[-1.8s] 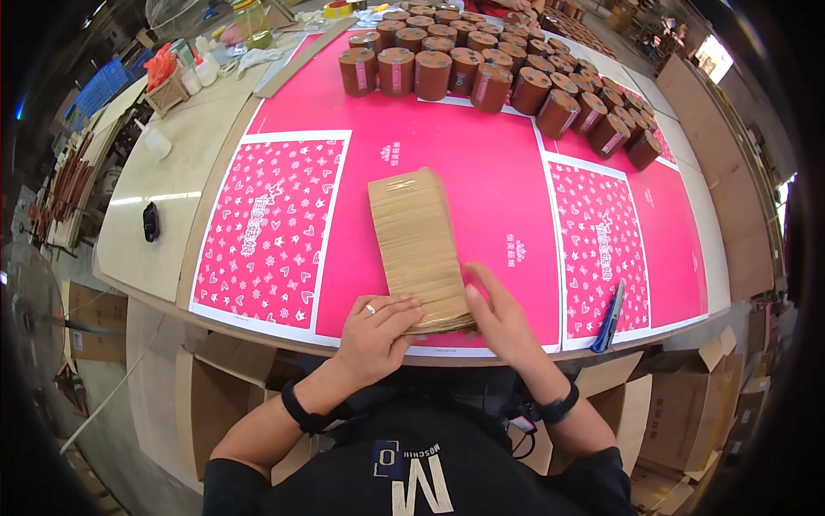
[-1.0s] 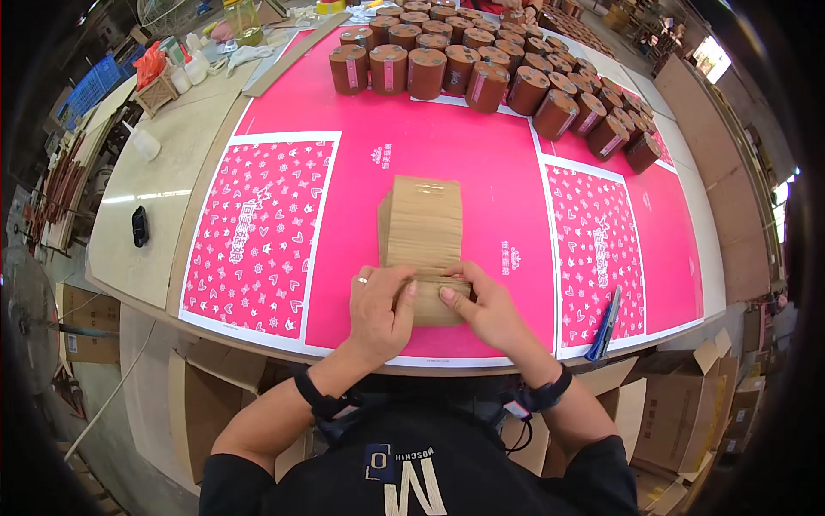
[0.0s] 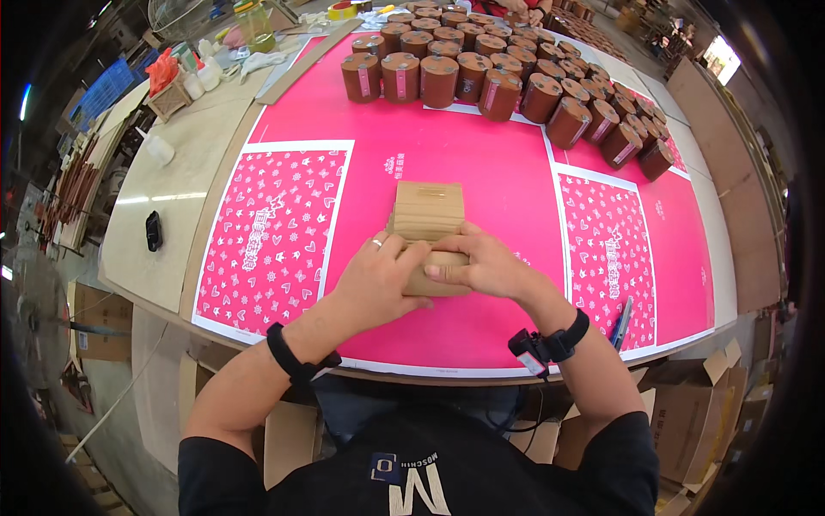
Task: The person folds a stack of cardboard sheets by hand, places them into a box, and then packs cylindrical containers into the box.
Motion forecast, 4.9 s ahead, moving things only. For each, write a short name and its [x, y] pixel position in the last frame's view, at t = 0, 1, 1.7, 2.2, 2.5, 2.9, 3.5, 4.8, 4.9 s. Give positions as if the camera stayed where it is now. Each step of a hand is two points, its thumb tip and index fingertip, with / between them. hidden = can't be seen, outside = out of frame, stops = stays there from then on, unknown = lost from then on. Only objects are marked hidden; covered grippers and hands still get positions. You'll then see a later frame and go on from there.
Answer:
stack of brown cardboard sheets: [429, 243] [430, 199] [413, 186] [423, 200] [401, 282] [405, 303] [388, 306] [360, 298] [359, 299]
left hand: [424, 307]/[426, 248] [416, 240]/[413, 175] [419, 147]/[392, 141] [422, 199]/[402, 157] [402, 284]/[368, 227] [386, 292]/[374, 279] [363, 334]/[363, 315] [341, 347]/[345, 312] [341, 347]/[346, 313]
right hand: [427, 278]/[437, 262] [431, 163]/[440, 176] [415, 126]/[427, 140] [438, 135]/[426, 154] [448, 242]/[430, 218] [448, 260]/[456, 241] [412, 332]/[444, 289] [422, 324]/[422, 274] [424, 320]/[424, 274]

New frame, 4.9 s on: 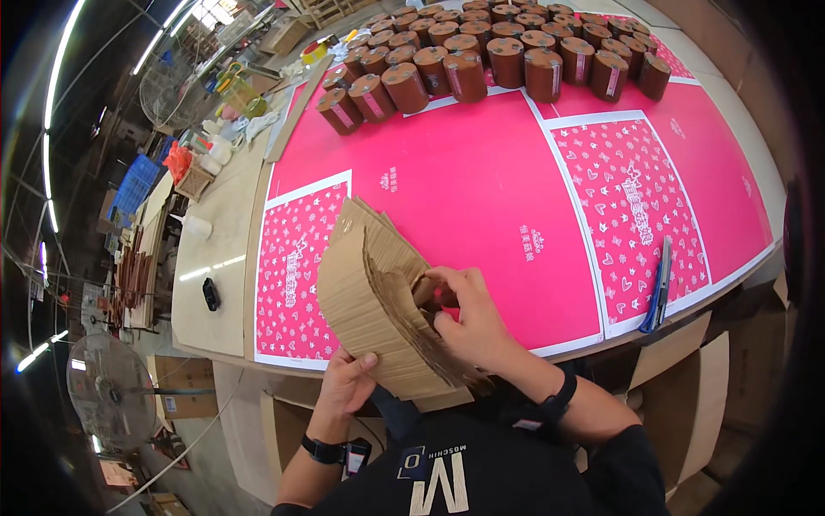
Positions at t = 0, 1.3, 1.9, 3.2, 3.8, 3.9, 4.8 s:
stack of brown cardboard sheets: [380, 310] [431, 271] [441, 280] [433, 296] [422, 292] stops
left hand: [374, 356]/[377, 325] [417, 300]/[429, 231] [434, 298]/[438, 238] [404, 315]/[420, 254] [419, 315]/[409, 239] [419, 314]/[411, 241] [411, 303]/[403, 248]
right hand: [444, 317]/[433, 273] [530, 212]/[535, 169] [464, 284]/[468, 238] [487, 226]/[476, 212] [469, 259]/[458, 232] [462, 271]/[452, 251] [455, 245]/[451, 240]

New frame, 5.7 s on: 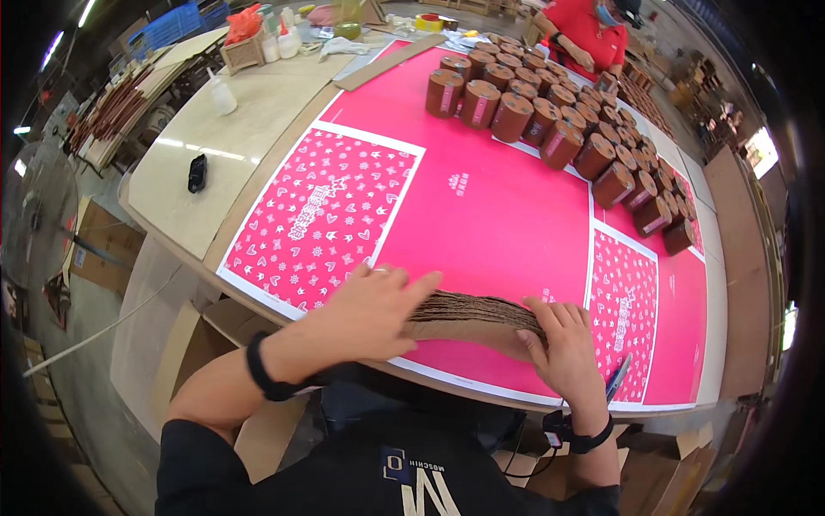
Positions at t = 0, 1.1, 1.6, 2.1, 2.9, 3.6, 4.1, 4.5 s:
stack of brown cardboard sheets: [445, 317] [471, 307] [471, 308] [465, 317] [467, 318] [469, 313] [464, 312] [449, 332]
left hand: [415, 332]/[431, 282] [397, 336]/[397, 287] [407, 345]/[408, 289] [398, 338]/[405, 298] [397, 340]/[401, 304] [394, 340]/[404, 308] [396, 339]/[405, 309] [390, 338]/[391, 306]
right hand: [518, 342]/[530, 305] [552, 341]/[554, 306] [553, 315]/[542, 312] [559, 310]/[547, 311] [494, 358]/[517, 337] [499, 333]/[510, 331] [496, 332]/[507, 294] [457, 353]/[469, 318]

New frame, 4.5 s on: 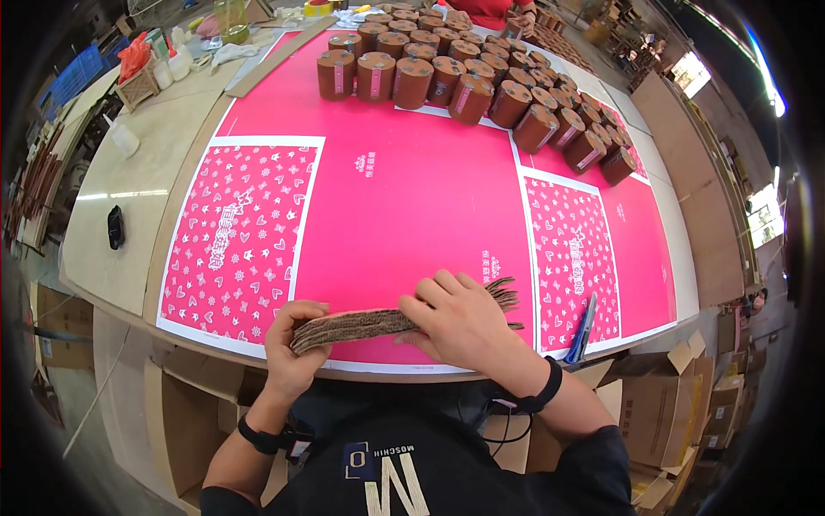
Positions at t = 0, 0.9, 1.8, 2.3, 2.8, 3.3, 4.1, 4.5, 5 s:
stack of brown cardboard sheets: [393, 322] [395, 380] [391, 336] [392, 370] [438, 310] [445, 311] [469, 306] [429, 325] [472, 317]
left hand: [336, 344]/[326, 312] [289, 320]/[334, 353] [290, 279]/[313, 314] [332, 293]/[383, 337] [341, 296]/[370, 306] [322, 270]/[299, 229] [373, 356]/[355, 287] [388, 337]/[328, 251] [411, 364]/[399, 286]
right hand: [408, 342]/[409, 303] [405, 391]/[406, 341] [386, 400]/[372, 312] [388, 382]/[384, 338] [332, 368]/[333, 336] [367, 333]/[364, 310] [380, 346]/[397, 290] [412, 306]/[443, 291] [377, 293]/[399, 294]

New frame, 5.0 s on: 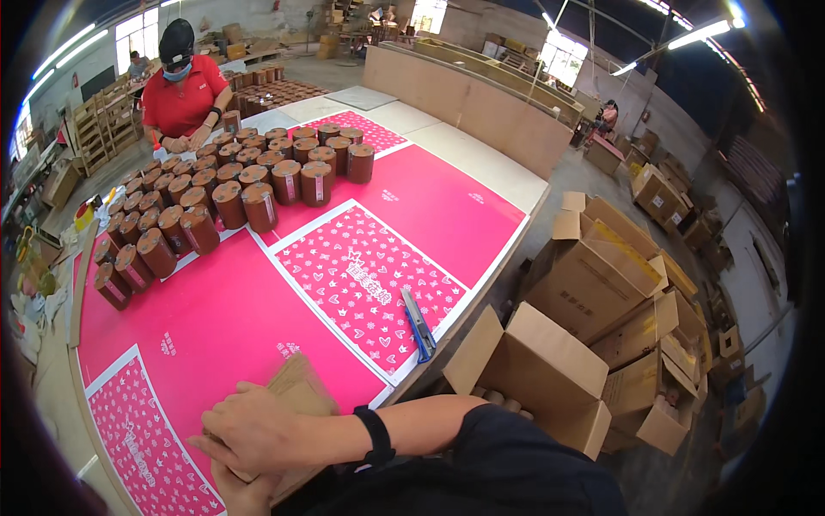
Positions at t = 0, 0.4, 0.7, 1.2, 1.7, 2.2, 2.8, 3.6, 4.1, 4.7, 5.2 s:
stack of brown cardboard sheets: [290, 410] [254, 452] [260, 449] [236, 439] [276, 445] [246, 419] [238, 425] [233, 425] [243, 417] [241, 402] [256, 408]
left hand: [280, 472]/[231, 425] [248, 466]/[198, 431] [274, 469]/[221, 439] [281, 463]/[233, 429] [267, 484]/[225, 422] [224, 457]/[184, 413] [247, 445]/[225, 399] [228, 461]/[208, 430] [242, 458]/[192, 429] [240, 464]/[174, 430] [235, 465]/[197, 432]
right hand: [203, 448]/[222, 436] [237, 438]/[250, 410] [218, 437]/[247, 427] [217, 443]/[228, 413] [220, 402]/[248, 425] [242, 346]/[237, 371] [268, 418]/[240, 360] [261, 415]/[232, 396] [280, 414]/[250, 386] [311, 378]/[284, 335] [310, 390]/[288, 342]

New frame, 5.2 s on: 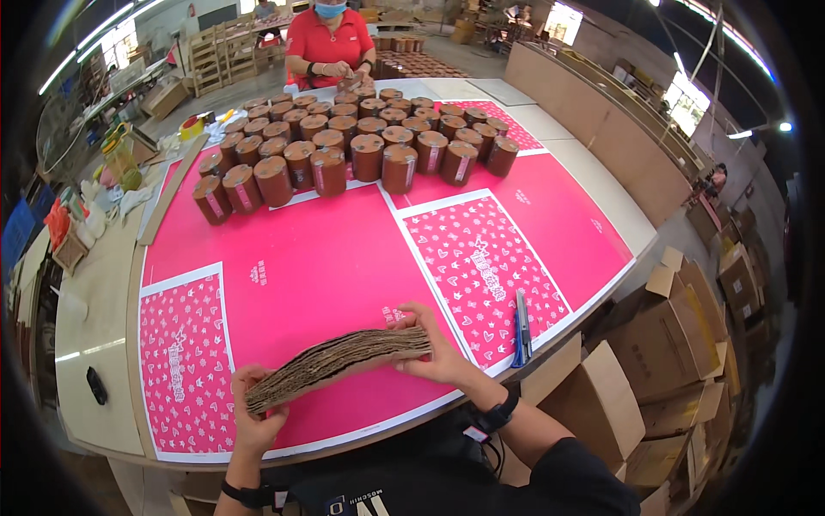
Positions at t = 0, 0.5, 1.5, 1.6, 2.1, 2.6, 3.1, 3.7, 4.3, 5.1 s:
stack of brown cardboard sheets: [338, 361] [327, 355] [325, 400] [324, 401] [268, 487] outside outside [270, 505] [271, 500] [266, 507]
left hand: [285, 408]/[260, 366] [273, 400]/[264, 372] [294, 466]/[284, 441] [296, 467]/[282, 441] outside outside outside outside outside/[269, 512] [270, 501]/[258, 505]
right hand: [401, 360]/[399, 307] [390, 351]/[388, 314] [340, 398]/[347, 359] [337, 400]/[347, 358] [278, 492]/[252, 460] outside/[222, 492] [261, 490]/[250, 480] [265, 493]/[237, 478] [272, 491]/[244, 477] [273, 487]/[245, 475]

